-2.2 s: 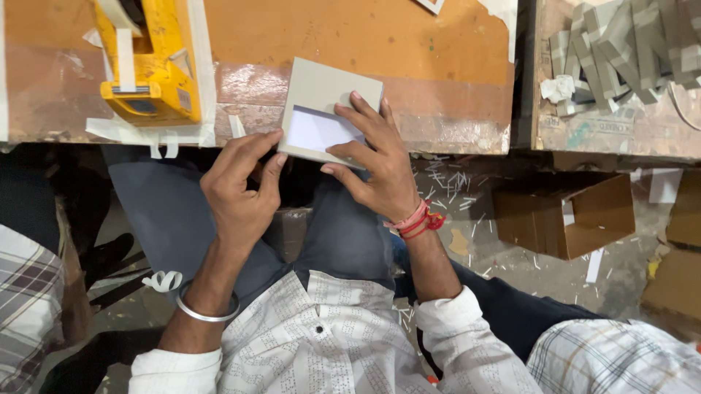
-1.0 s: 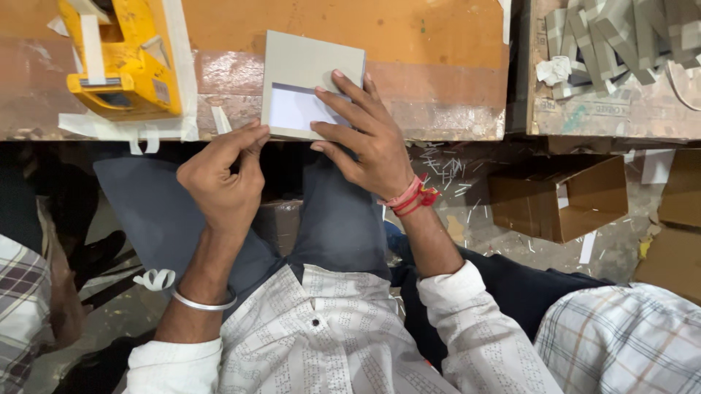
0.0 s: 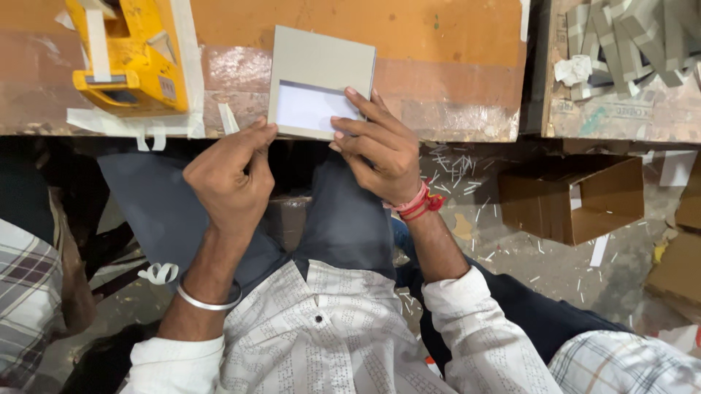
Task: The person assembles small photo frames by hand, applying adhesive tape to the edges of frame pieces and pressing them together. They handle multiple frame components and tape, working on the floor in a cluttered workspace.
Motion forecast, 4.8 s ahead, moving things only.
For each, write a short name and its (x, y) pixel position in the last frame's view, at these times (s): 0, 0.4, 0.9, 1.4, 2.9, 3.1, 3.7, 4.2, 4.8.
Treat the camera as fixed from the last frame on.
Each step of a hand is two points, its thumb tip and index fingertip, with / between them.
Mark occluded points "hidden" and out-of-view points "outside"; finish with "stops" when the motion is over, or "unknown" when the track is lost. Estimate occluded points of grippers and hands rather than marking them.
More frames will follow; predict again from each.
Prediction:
short white tape strip: hidden hidden (72, 28) hidden (171, 85) (179, 88) (213, 130) (216, 130) (226, 122)
short white tape strip: hidden hidden hidden hidden (229, 106) (231, 110) (266, 142) (268, 139) (270, 136)
left hand: (262, 131)/(269, 122) (111, 83)/(81, 63) (84, 59)/(87, 68) (89, 100)/(27, 72) (259, 131)/(174, 97) (260, 131)/(180, 96) (264, 147)/(218, 129) (265, 142)/(222, 128) (271, 134)/(226, 121)
right hand: (336, 139)/(340, 144) (335, 139)/(342, 143) (332, 138)/(335, 143) (330, 135)/(335, 142) (331, 139)/(336, 142) (312, 141)/(300, 135) (305, 144)/(277, 135) (301, 142)/(278, 138) (305, 144)/(280, 140)

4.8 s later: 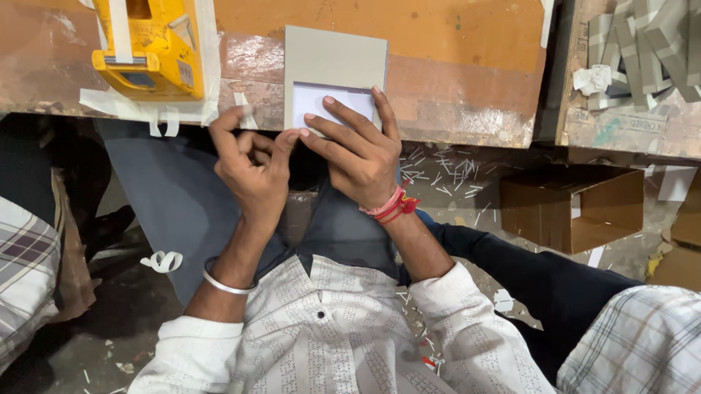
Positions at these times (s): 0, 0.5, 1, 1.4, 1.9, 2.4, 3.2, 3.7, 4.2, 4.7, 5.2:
grey cardboard photo frame: (335, 83) (343, 116) (343, 149) (337, 143) (326, 103) (325, 96) (326, 97) (324, 77) (323, 67) (326, 68) (329, 74)
short white tape strip: (248, 111) (275, 167) (320, 226) (248, 169) (247, 109) (252, 116) (257, 126) (282, 118) (313, 131) (315, 131) (308, 131)
short white tape strip: (290, 128) hidden hidden hidden (264, 81) (271, 57) (273, 56) (265, 49) (262, 54) (264, 56) (266, 60)
left hand: (292, 125)/(248, 110) (307, 173)/(268, 156) (308, 193)/(315, 204) (265, 155)/(242, 154) (276, 142)/(246, 100) (293, 155)/(254, 114) (291, 151)/(257, 118) (296, 145)/(271, 109) (304, 142)/(264, 99) (308, 131)/(304, 134) (312, 134)/(304, 134)
right hand: (325, 138)/(302, 132) (333, 163)/(311, 160) (333, 192)/(310, 184) (383, 172)/(370, 152) (347, 158)/(339, 140) (325, 154)/(328, 140) (324, 151)/(320, 138) (345, 137)/(311, 123) (320, 144)/(319, 127) (319, 145)/(326, 133) (322, 147)/(327, 133)

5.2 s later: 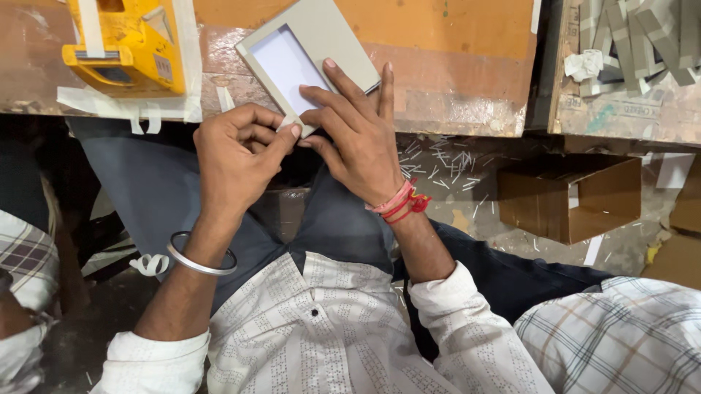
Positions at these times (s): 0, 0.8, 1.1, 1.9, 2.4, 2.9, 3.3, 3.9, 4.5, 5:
grey cardboard photo frame: (309, 62) (308, 62) (294, 68) (295, 71) (314, 78) (325, 137) (321, 146) (316, 119) (313, 80) (312, 79)
short white tape strip: (290, 123) (292, 129) (301, 129) (305, 126) (310, 146) hidden hidden hidden hidden hidden
short white tape strip: (241, 49) (239, 53) (229, 86) (229, 90) (243, 79) (250, 78) (255, 78) (263, 77) (265, 25) (262, 25)
left hand: (295, 126)/(287, 126) (302, 130)/(294, 132) (307, 135)/(304, 137) (305, 125)/(293, 139) (305, 145)/(280, 134) (318, 194)/(312, 180) (322, 189)/(298, 185) (265, 156)/(277, 141) (277, 137)/(276, 120) (284, 137)/(275, 126)
right hand: (306, 139)/(311, 125) (309, 138)/(311, 129) (321, 135)/(316, 126) (322, 141)/(316, 126) (325, 142)/(322, 134) (329, 181)/(325, 175) (315, 206)/(311, 190) (354, 151)/(324, 129) (308, 145)/(310, 126) (311, 139)/(312, 128)

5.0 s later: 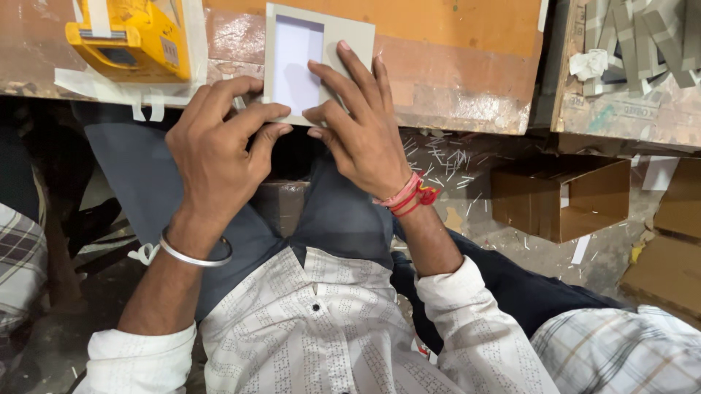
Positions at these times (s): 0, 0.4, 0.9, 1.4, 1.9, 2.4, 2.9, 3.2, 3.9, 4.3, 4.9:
grey cardboard photo frame: (319, 68) (311, 72) (311, 69) (308, 67) (305, 67) (300, 67) (304, 66) (301, 65) (299, 69) (294, 65) (287, 63)
short white tape strip: hidden hidden hidden hidden hidden (249, 98) (250, 96) (247, 97) (244, 101) (239, 97) (233, 94)
short white tape strip: (271, 10) (265, 15) (264, 8) (261, 9) (258, 11) (257, 7) (255, 7) (254, 8) (251, 9) (247, 5) (241, 2)
left hand: (289, 126)/(280, 115) (283, 123)/(275, 114) (277, 124)/(275, 110) (278, 122)/(274, 112) (280, 124)/(274, 108) (307, 141)/(312, 122) (292, 123)/(298, 115) (291, 121)/(298, 115) (289, 122)/(294, 121) (56, 81)/(3, 50) (81, 82)/(80, 94)
right hand: (315, 130)/(317, 119) (323, 139)/(317, 98) (339, 144)/(322, 89) (348, 152)/(310, 28) (342, 145)/(307, 42) (337, 137)/(306, 45) (337, 140)/(312, 52) (330, 143)/(324, 76) (331, 138)/(328, 126) (325, 137)/(323, 123) (320, 132)/(318, 121)

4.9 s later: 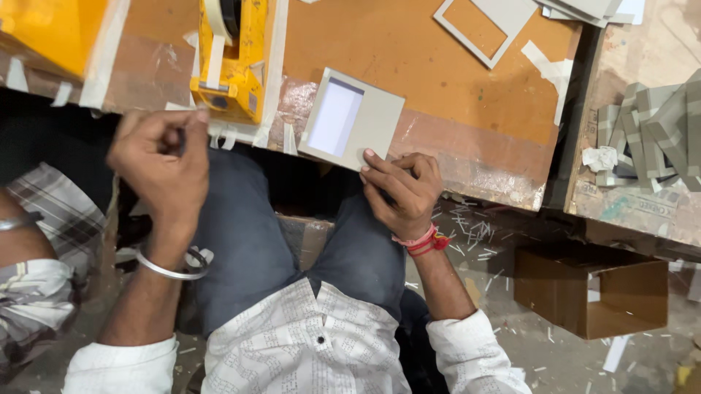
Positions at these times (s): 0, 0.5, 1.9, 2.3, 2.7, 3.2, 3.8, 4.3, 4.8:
grey cardboard photo frame: (350, 120) (354, 122) (358, 128) (360, 124) (361, 131) (363, 166) (364, 168) (396, 153) (404, 124)
short white tape strip: (303, 137) (307, 137) (314, 141) (314, 136) (315, 144) (314, 172) hidden hidden hidden
short white tape strip: (328, 73) (329, 74) (340, 79) (342, 74) (341, 83) (352, 118) (338, 125) (350, 123) hidden
short white tape strip: hidden (219, 56) (351, 174) (352, 164) (359, 169) (361, 203) (367, 200) (420, 181) (441, 109)
short white tape strip: hidden hidden (322, 163) (324, 168) (320, 199) (363, 246) (306, 189) (361, 210) (297, 197)
left hand: (202, 112)/(197, 119) (210, 86)/(132, 27) (354, 174)/(324, 164) (355, 169)/(326, 166) (341, 188)/(317, 183) (351, 223)/(360, 226) (313, 179)/(308, 170) (363, 218)/(359, 195) (321, 221)/(298, 191)
right hand: (364, 177)/(366, 168) (368, 179)/(369, 169) (373, 182)/(376, 173) (374, 182)/(377, 175) (374, 180)/(376, 173) (370, 218)/(371, 212) (396, 214)/(394, 207) (418, 184)/(439, 183) (461, 120)/(482, 94)

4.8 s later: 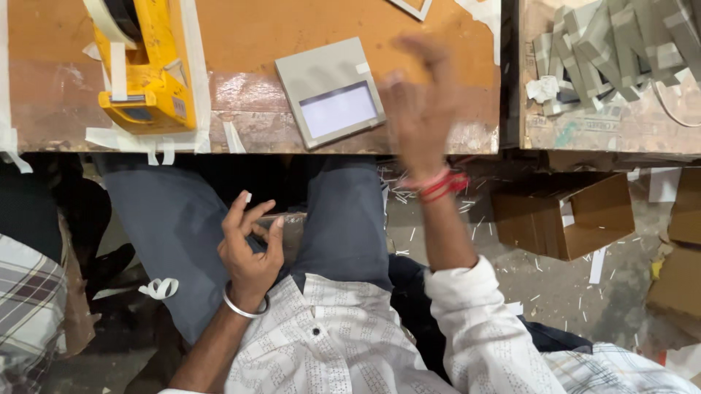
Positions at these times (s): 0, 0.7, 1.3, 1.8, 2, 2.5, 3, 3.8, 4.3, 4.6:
grey cardboard photo frame: (331, 93) (338, 122) (334, 112) (335, 116) (336, 117) (336, 115) (337, 119) (335, 121) (329, 138) (332, 156)
short white tape strip: (363, 68) (343, 85) (326, 76) (324, 81) (327, 82) (328, 79) (328, 83) (326, 86) (318, 99) (324, 121)
short white tape strip: (246, 197) (270, 120) (273, 124) hidden hidden hidden (320, 175) (313, 164) hidden hidden
left hand: (280, 215)/(245, 190) (293, 166)/(262, 120) (299, 161)/(266, 121) (292, 158)/(262, 119) (291, 158)/(259, 120) (291, 159)/(256, 124) (317, 177)/(317, 180) (309, 167)/(287, 186) (315, 184)/(314, 179) (314, 199)/(317, 194)
right hand: (386, 75)/(398, 42) (337, 183)/(359, 171) (336, 168)/(344, 160) (337, 169)/(344, 159) (336, 169)/(344, 160) (336, 168)/(341, 162) (334, 171)/(341, 163) (342, 163)/(344, 163) (340, 179)/(339, 178) (347, 197)/(342, 193)

